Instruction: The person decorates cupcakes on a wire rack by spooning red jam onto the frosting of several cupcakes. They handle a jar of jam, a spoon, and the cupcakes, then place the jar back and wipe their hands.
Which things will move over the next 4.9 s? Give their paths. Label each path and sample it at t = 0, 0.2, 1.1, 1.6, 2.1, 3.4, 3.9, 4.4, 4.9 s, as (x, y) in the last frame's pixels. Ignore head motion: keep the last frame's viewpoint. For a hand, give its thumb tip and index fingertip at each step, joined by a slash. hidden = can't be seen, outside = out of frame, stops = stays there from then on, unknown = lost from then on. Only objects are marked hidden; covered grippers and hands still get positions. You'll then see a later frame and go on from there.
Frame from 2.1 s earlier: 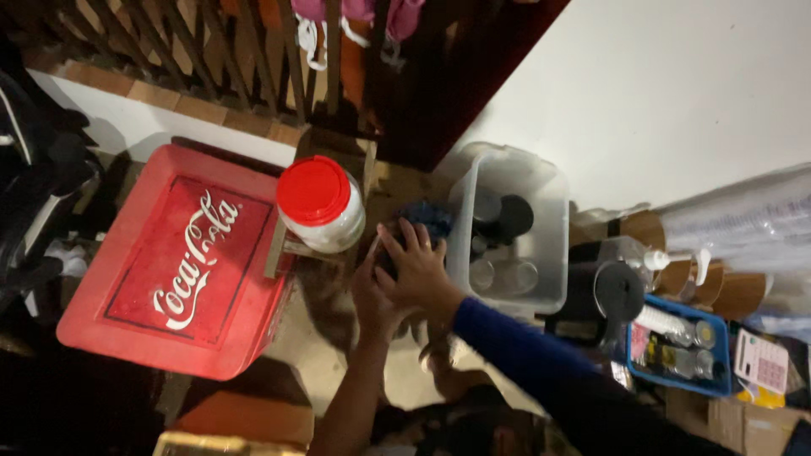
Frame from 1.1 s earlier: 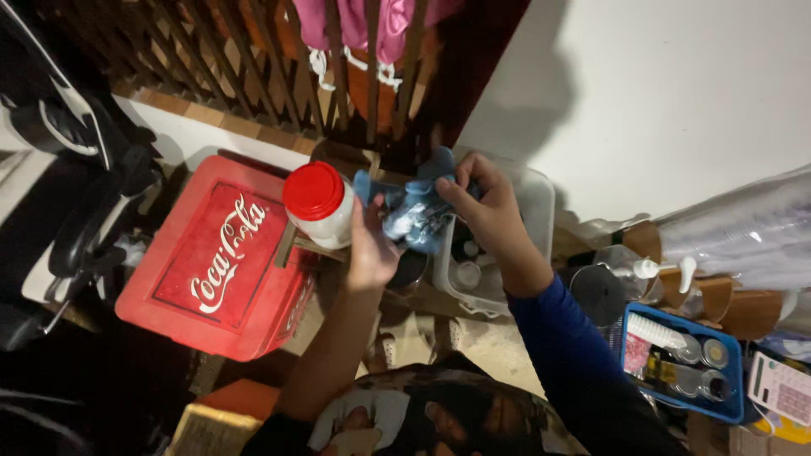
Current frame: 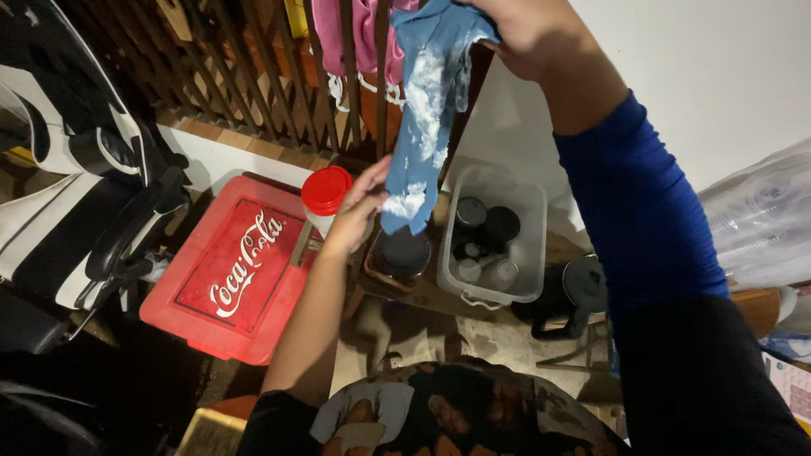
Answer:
blue cloth with white smears: (426, 108) (411, 129) (386, 209) (413, 216) (385, 190) hidden hidden hidden hidden
left hand: (382, 198)/(387, 165) (372, 205)/(378, 191) (372, 221)/(370, 193) (401, 222)/(404, 186) (322, 176)/(382, 172) (575, 212)/(572, 184) (767, 449)/(788, 416) outside outside
right hand: (455, 19)/(444, 12) (451, 21)/(435, 13) (417, 241)/(408, 224) (415, 231)/(414, 179) (392, 214)/(405, 170) outside/(715, 453) outside outside outside

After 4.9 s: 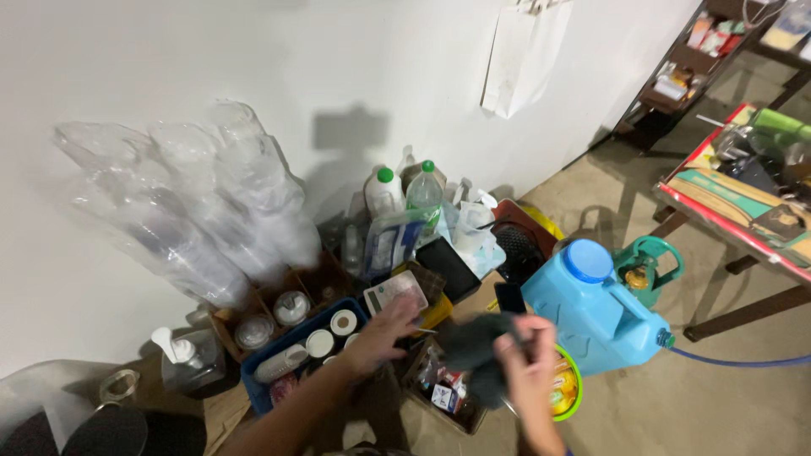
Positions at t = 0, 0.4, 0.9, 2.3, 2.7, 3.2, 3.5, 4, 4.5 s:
dark grey cloth: (482, 352) (394, 299) (416, 285) (468, 220) (400, 261) (385, 253) (390, 225) (431, 254) (445, 367)
left hand: (405, 309)/(410, 305) (383, 283)/(397, 263) (409, 293)/(392, 257) (386, 246)/(408, 226) (380, 255)/(402, 249) (339, 254)/(396, 246) (329, 239)/(406, 232) (303, 243)/(392, 227) (420, 315)/(457, 332)
right hand: (500, 344)/(518, 324) (372, 316)/(387, 260) (431, 261)/(399, 260) (447, 205)/(432, 170) (395, 263)/(393, 232) (384, 252)/(384, 226) (392, 222)/(405, 190) (451, 202)/(454, 189) (444, 360)/(454, 341)

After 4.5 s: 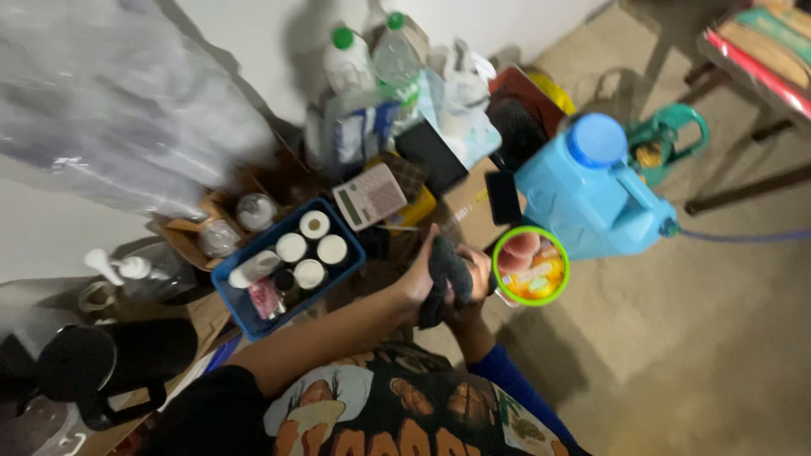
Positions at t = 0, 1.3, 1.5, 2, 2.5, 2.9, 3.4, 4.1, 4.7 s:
dark grey cloth: (445, 279) hidden hidden hidden (635, 317) stops
left hand: (423, 226)/(459, 245) outside outside outside outside outside outside outside outside
right hand: (444, 271)/(456, 254) outside outside outside outside outside outside outside outside

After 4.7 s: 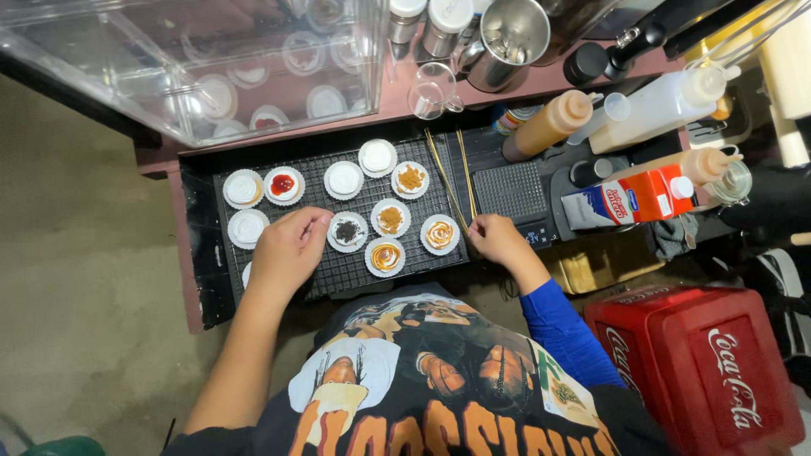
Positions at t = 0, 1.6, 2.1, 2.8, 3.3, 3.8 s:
left hand: (327, 219)/(327, 216) (456, 204)/(479, 188) (368, 293)/(389, 268) (199, 216)/(199, 183) (380, 259)/(413, 239) (488, 267)/(515, 280)

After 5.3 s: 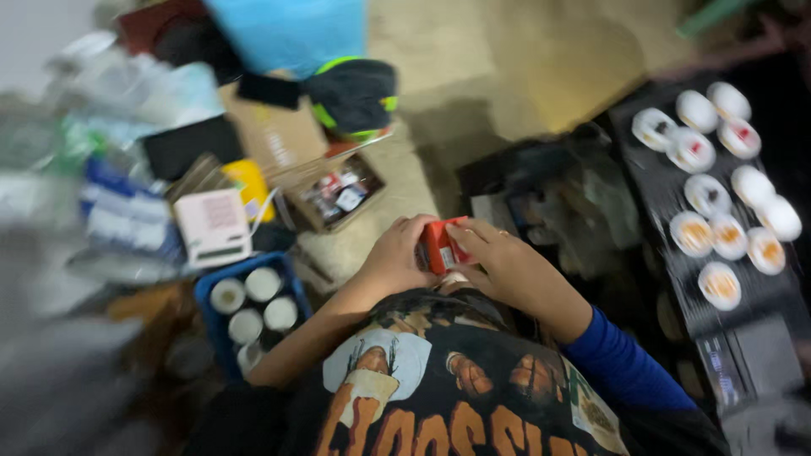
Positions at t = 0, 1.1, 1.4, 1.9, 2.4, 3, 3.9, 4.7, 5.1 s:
red and blue milk carton: (444, 246) (228, 153) (229, 154) (229, 154) hidden hidden hidden hidden hidden
left hand: (444, 276)/(437, 221) (257, 165)/(204, 153) (289, 186)/(257, 184) (531, 237)/(558, 265) (741, 346)/(749, 398) (707, 378)/(697, 376) (689, 175)/(691, 165) (759, 135)/(768, 135) (761, 142)/(762, 150)
right hand: (458, 271)/(452, 226) (471, 280)/(479, 251) (474, 280)/(481, 253) (502, 290)/(529, 244) (670, 391)/(718, 362) (757, 393)/(756, 386) (762, 251)/(760, 249) (793, 266)/(801, 259) (805, 288)/(804, 284)

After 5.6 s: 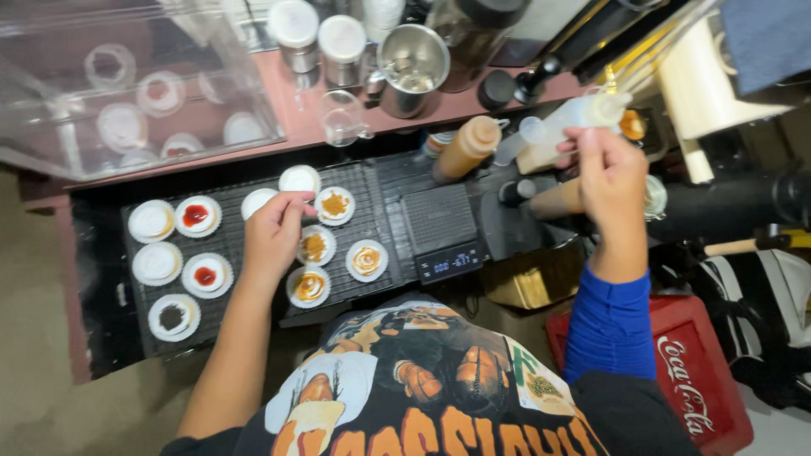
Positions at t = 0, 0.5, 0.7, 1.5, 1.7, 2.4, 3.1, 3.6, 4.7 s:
small thin metal utensil: hidden hidden hidden hidden hidden (396, 265) (275, 199) stops
left hand: (298, 202)/(311, 195) (347, 211)/(359, 205) (352, 223)/(367, 220) (454, 227)/(455, 238) (447, 233)/(447, 242) (382, 258)/(401, 250) (287, 292)/(305, 280) (279, 297)/(298, 286) (277, 299)/(295, 287)
right hand: (586, 132)/(568, 132) (691, 31)/(683, 36) (669, 100)/(655, 105) (614, 238)/(618, 241) (630, 246)/(634, 248) (443, 274)/(444, 273) (298, 207)/(302, 203) (285, 205)/(292, 204) (287, 202)/(293, 202)

